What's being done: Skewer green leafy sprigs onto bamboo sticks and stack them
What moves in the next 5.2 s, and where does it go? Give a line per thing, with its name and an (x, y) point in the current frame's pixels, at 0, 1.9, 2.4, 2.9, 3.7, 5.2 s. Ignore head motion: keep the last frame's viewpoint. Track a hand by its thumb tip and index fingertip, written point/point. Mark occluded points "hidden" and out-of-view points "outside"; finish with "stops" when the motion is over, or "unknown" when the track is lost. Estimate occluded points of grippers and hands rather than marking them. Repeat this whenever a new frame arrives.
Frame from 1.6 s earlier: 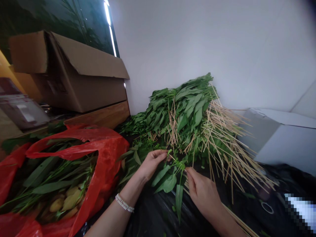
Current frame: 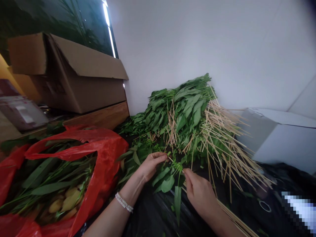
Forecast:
bamboo skewer with leafy sprigs: (178, 168) (187, 167) (203, 156) (212, 152) (191, 160) (182, 166)
green leafy sprig: hidden hidden hidden (155, 156) (161, 156) (167, 154)
left hand: (169, 156)/(169, 156) (146, 187)/(149, 179) (153, 158)/(157, 157) (150, 151)/(157, 151) (163, 156)/(164, 155) (168, 155)/(170, 150)
right hand: (189, 177)/(182, 175) (196, 175)/(196, 184) (210, 166)/(207, 172) (219, 163)/(215, 169) (199, 169)/(194, 173) (190, 172)/(188, 177)

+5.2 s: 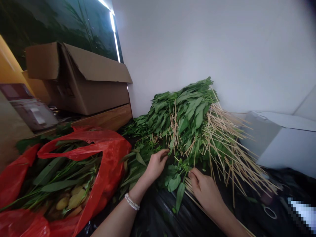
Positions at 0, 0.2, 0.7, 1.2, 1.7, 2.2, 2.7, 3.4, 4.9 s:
bamboo skewer with leafy sprigs: (184, 168) (184, 168) (183, 168) (183, 167) (183, 168) (182, 169) (182, 170) (204, 165) (196, 160)
green leafy sprig: (169, 155) (168, 153) (171, 157) (173, 160) (173, 165) (172, 168) (173, 171) hidden hidden
left hand: (170, 157)/(172, 152) (165, 153)/(169, 149) (170, 155)/(170, 152) (171, 156)/(172, 154) (172, 158)/(173, 156) (174, 159)/(172, 161) (178, 163)/(174, 163) (173, 163)/(174, 164) (173, 156)/(172, 156)
right hand: (192, 174)/(190, 179) (191, 175)/(189, 180) (191, 175)/(188, 179) (191, 174)/(188, 179) (191, 175)/(187, 179) (190, 176)/(186, 180) (190, 177)/(185, 180) (211, 170)/(217, 185) (205, 167)/(203, 177)

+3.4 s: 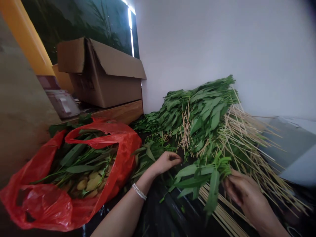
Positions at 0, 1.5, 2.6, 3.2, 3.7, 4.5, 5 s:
bamboo skewer with leafy sprigs: (219, 169) (211, 162) (192, 169) stops
green leafy sprig: hidden (181, 162) (176, 171) (177, 173) (176, 172) stops
left hand: (184, 162)/(184, 163) (186, 155)/(184, 154) (183, 157)/(181, 154) (183, 155)/(182, 154) (183, 156)/(182, 153) (184, 157)/(182, 154) (184, 158)/(181, 155)
right hand: (227, 175)/(233, 191) (221, 171)/(217, 181) (201, 178)/(198, 184) (201, 176)/(195, 178) (202, 176)/(197, 177) (202, 176)/(196, 177) (201, 177)/(196, 180)

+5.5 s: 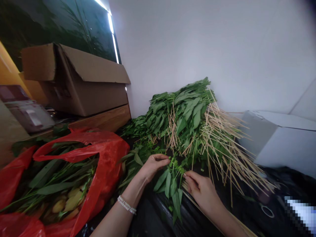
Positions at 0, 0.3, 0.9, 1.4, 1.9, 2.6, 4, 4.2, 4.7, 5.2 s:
bamboo skewer with leafy sprigs: (178, 169) (177, 170) (177, 168) (168, 191) (174, 183) (172, 200) (177, 170) stops
left hand: (171, 161)/(169, 159) (171, 160)/(170, 160) (170, 157)/(171, 158) (163, 163)/(163, 156) (158, 154)/(159, 160) (169, 169)/(173, 163) (170, 157)/(170, 156) stops
right hand: (186, 176)/(183, 182) (186, 176)/(182, 180) (186, 176)/(184, 181) (179, 195)/(179, 203) (186, 189)/(186, 197) (184, 203)/(183, 209) (186, 175)/(182, 178) stops

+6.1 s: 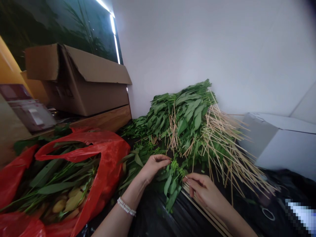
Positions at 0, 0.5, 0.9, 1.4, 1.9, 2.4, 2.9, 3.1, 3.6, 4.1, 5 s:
bamboo skewer with leafy sprigs: (177, 173) (176, 174) (176, 176) (170, 184) (171, 164) (180, 132) (200, 75) (206, 77) (202, 90) (202, 89) hidden
left hand: (172, 162)/(171, 161) (174, 164)/(175, 160) (176, 167)/(173, 169) (157, 147)/(169, 155) (174, 165)/(175, 164) (177, 172)/(176, 161) (179, 176)/(180, 170) (178, 175)/(180, 170) (178, 175)/(179, 171) (178, 172)/(178, 168) (161, 159)/(164, 156)
right hand: (186, 179)/(182, 182) (185, 179)/(180, 182) (184, 181)/(179, 184) (182, 190)/(178, 196) (188, 178)/(184, 180) (208, 152)/(203, 151) (221, 92)/(218, 85) (217, 92)/(219, 84) (209, 105)/(208, 100) (231, 98)/(225, 94) (210, 190)/(207, 193)

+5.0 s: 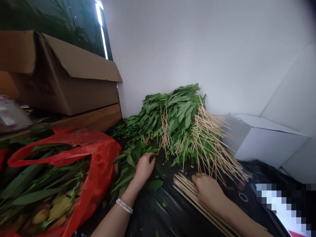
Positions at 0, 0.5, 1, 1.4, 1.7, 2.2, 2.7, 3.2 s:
bare bamboo skewer: (210, 196) (220, 195) (203, 187) (198, 186) (199, 183) (195, 186) stops
green leafy sprig: (153, 158) (154, 160) (169, 166) (166, 170) (165, 168) (162, 167) stops
left hand: (154, 159)/(156, 156) (153, 162)/(154, 161) (170, 168)/(169, 168) (173, 173)/(174, 169) (170, 165)/(171, 164) (168, 160)/(168, 159) stops
right hand: (199, 183)/(197, 187) (198, 177)/(195, 180) (181, 166)/(177, 165) (178, 168)/(176, 172) (181, 168)/(177, 165) (181, 175)/(173, 166) stops

